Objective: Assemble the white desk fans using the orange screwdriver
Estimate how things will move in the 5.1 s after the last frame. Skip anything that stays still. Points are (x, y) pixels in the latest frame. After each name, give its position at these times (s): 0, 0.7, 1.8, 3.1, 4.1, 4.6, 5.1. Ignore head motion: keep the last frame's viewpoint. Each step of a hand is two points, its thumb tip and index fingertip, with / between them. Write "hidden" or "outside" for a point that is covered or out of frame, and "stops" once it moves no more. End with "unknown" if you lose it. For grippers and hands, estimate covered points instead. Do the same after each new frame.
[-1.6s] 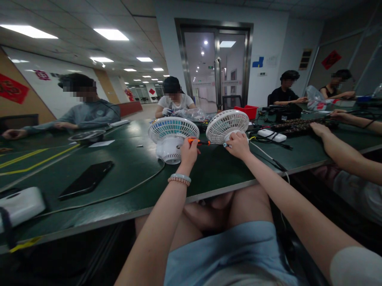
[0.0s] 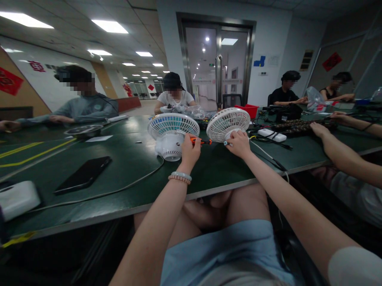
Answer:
orange and black screwdriver: (203, 141) (202, 141) (203, 140) (206, 149) (207, 153) stops
small teal knob: (226, 143) (225, 143) hidden hidden (191, 153) stops
left hand: (198, 139)/(197, 139) (194, 141)/(196, 137) (197, 137)/(196, 136) (215, 156)/(211, 152) (233, 139)/(228, 140) unknown
right hand: (226, 144)/(228, 143) (226, 144)/(228, 143) (223, 144)/(228, 143) (224, 143)/(227, 143) (245, 135)/(245, 142) (242, 134)/(243, 138) (243, 130)/(238, 134)

